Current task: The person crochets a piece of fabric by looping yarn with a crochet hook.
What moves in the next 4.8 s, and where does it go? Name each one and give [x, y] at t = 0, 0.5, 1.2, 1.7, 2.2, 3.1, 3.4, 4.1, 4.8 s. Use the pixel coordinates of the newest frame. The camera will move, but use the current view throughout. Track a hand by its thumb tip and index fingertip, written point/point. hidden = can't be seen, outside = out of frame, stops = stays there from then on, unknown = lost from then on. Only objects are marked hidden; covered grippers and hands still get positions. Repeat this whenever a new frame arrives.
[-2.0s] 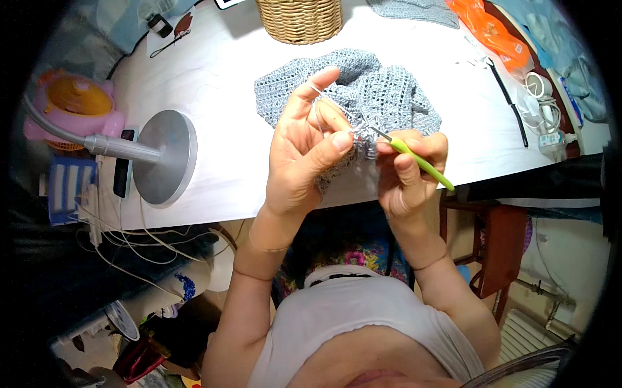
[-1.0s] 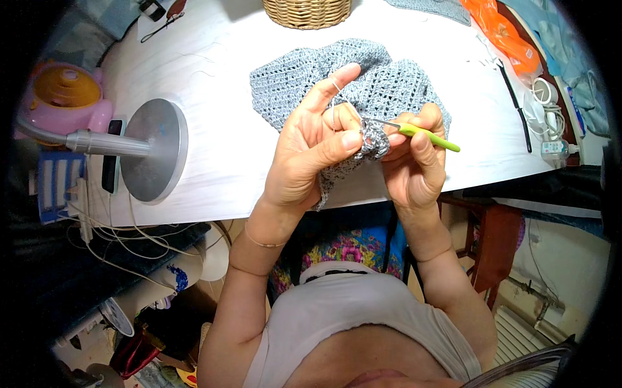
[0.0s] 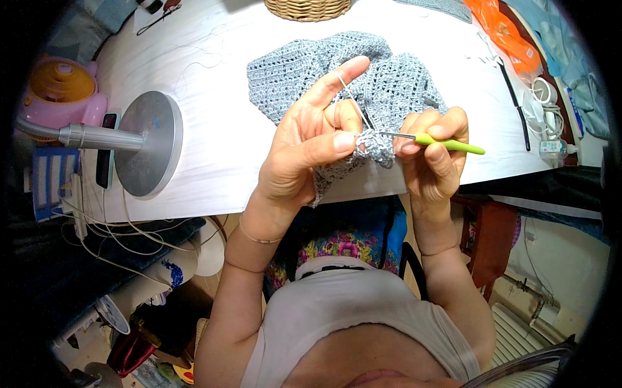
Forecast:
green-handled crochet hook: [428, 140] [411, 130] [398, 151] [412, 154] [420, 159] [449, 127] [422, 115] [424, 109] [433, 110]
grey crocheted fabric: [348, 97] [351, 98] [359, 95] [366, 98] [365, 103] [372, 106] [364, 109] [356, 106] [349, 106]
left hand: [354, 140]/[358, 68] [357, 132]/[357, 72] [364, 134]/[301, 53] [376, 147]/[303, 55] [366, 145]/[363, 77] [321, 137]/[284, 45] [328, 111]/[333, 48] [363, 131]/[330, 54] [358, 128]/[330, 55]
right hand: [436, 149]/[437, 132] [423, 128]/[415, 117] [409, 140]/[402, 148] [427, 159]/[414, 144] [440, 171]/[429, 153] [464, 140]/[453, 119] [435, 117]/[419, 110] [440, 107]/[422, 103] [450, 109]/[431, 100]

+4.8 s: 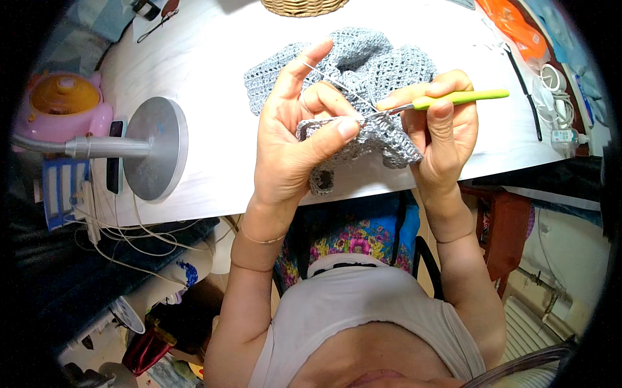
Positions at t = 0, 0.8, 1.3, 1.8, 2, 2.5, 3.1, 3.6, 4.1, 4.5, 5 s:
green-handled crochet hook: [435, 102] [437, 108] [415, 93] [421, 96] [431, 101] [441, 113] [411, 168] [454, 152] [409, 135] [430, 142] [425, 131]
grey crocheted fabric: [346, 102] [344, 102] [344, 104] [345, 106] [343, 106] [346, 104] [359, 104] [361, 108] [360, 89] [367, 94] [369, 95]
left hand: [356, 125]/[324, 50] [360, 125]/[323, 54] [368, 131]/[330, 56] [365, 130]/[337, 57] [364, 130]/[335, 59] [358, 119]/[314, 54] [368, 135]/[330, 60] [365, 130]/[316, 54] [359, 129]/[360, 103] [367, 138]/[344, 67] [377, 128]/[374, 78]
right hand: [453, 100]/[433, 91] [445, 108]/[433, 96] [434, 80]/[415, 85] [443, 80]/[419, 86] [451, 91]/[428, 91] [437, 118]/[432, 96] [380, 152]/[411, 152] [450, 160]/[449, 137] [427, 135]/[407, 135] [442, 151]/[434, 132] [444, 138]/[431, 125]

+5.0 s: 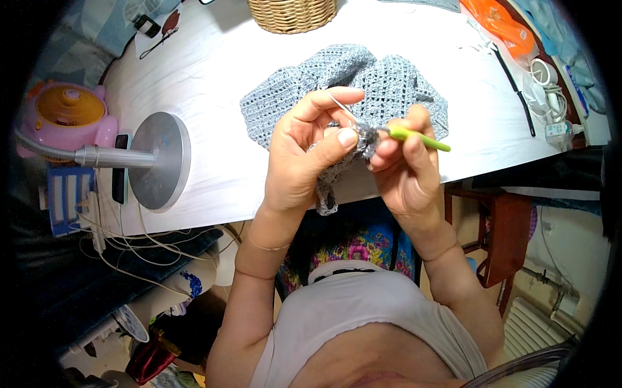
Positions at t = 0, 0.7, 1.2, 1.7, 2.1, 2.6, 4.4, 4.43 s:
green-handled crochet hook: [404, 134] [382, 137] [405, 164] [399, 126] [402, 102] [390, 64] [407, 150] [404, 149]
grey crocheted fabric: [350, 105] [350, 105] [348, 114] [352, 110] [345, 124] [337, 110] [345, 104] [340, 103]
left hand: [358, 134]/[355, 89] [355, 140]/[306, 75] [333, 147]/[343, 89] [363, 133]/[322, 50] [307, 86]/[297, 21] [235, 25]/outside [358, 130]/[286, 48] [360, 132]/[287, 50]
right hand: [422, 139]/[411, 128] [398, 135]/[386, 130] [412, 180]/[416, 158] [390, 135]/[393, 111] [379, 113]/[371, 85] [402, 76]/[398, 59] [373, 133]/[401, 119] [374, 135]/[403, 120]

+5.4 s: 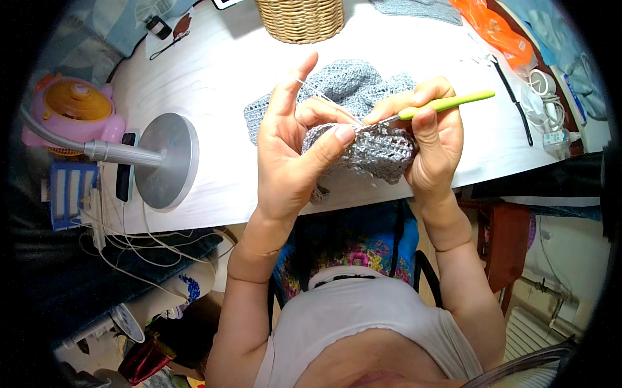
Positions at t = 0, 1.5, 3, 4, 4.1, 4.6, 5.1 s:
green-handled crochet hook: [426, 109] [410, 110] [397, 141] [410, 161] [411, 151] [429, 140] [451, 8]
grey crocheted fabric: [350, 121] [355, 114] [356, 117] [357, 124] [358, 123] [372, 109] [402, 71]
left hand: [352, 130]/[310, 62] [358, 132]/[309, 68] [360, 134]/[338, 81] [348, 141]/[347, 75] [359, 140]/[346, 71] [389, 130]/[349, 42] [299, 39]/outside
right hand: [431, 113]/[417, 100] [419, 106]/[406, 109] [413, 129]/[409, 133] [423, 171]/[419, 155] [426, 159]/[417, 147] [403, 141]/[427, 125] outside/[441, 1]

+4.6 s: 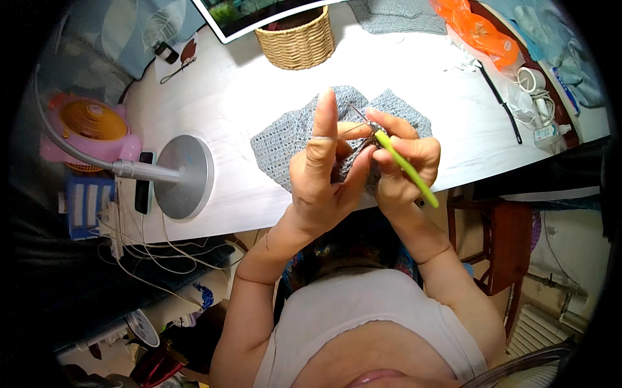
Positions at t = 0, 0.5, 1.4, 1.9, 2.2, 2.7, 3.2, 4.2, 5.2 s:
green-handled crochet hook: [394, 153] [405, 42] [361, 91] [354, 105] [354, 103] [362, 102] [364, 102] [360, 97] [375, 115]
grey crocheted fabric: [346, 134] [364, 105] [347, 130] [332, 131] [328, 133] [318, 129] [317, 129] [322, 131] [323, 129]
left hand: [363, 147]/[321, 90] [289, 83]/[267, 1] [331, 117]/[306, 74] [316, 122]/[297, 82] [314, 125]/[296, 83] [311, 125]/[296, 82] [312, 125]/[297, 83] [313, 127]/[301, 86] [313, 119]/[284, 81]
right hand: [372, 156]/[392, 142] [414, 33]/[397, 37] [366, 84]/[357, 89] [360, 96]/[351, 104] [364, 91]/[352, 99] [372, 94]/[361, 96] [368, 99]/[362, 97] [367, 83]/[355, 94] [348, 120]/[359, 105]

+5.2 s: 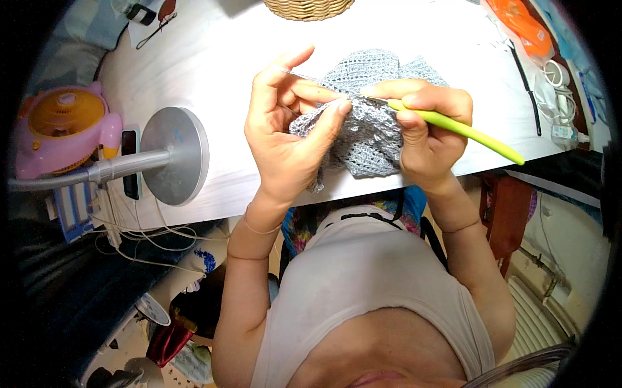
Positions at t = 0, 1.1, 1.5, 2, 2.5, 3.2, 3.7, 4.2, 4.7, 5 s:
green-handled crochet hook: [435, 118] [445, 156] [425, 134] [426, 142] [439, 179] [425, 167] [436, 166] [436, 158] [441, 123] [493, 65]
grey crocheted fabric: [362, 121] [384, 142] [383, 140] [393, 147] [387, 161] [399, 149] [399, 150] [393, 155] [402, 174] [435, 176]
left hand: [343, 101]/[304, 47] [366, 146]/[326, 74] [363, 140]/[343, 116] [386, 151]/[314, 65] [366, 167]/[373, 81] [388, 153]/[380, 137] [396, 169]/[343, 70] [401, 168]/[384, 81] [405, 140]/[338, 15] [391, 135]/outside
right hand: [399, 118]/[412, 97] [445, 165]/[443, 141] [437, 131]/[427, 130] [434, 147]/[428, 138] [443, 195]/[449, 169] [434, 160]/[429, 163] [446, 181]/[443, 160] [454, 171]/[441, 153] [468, 132]/[438, 108] [545, 69]/[482, 47]

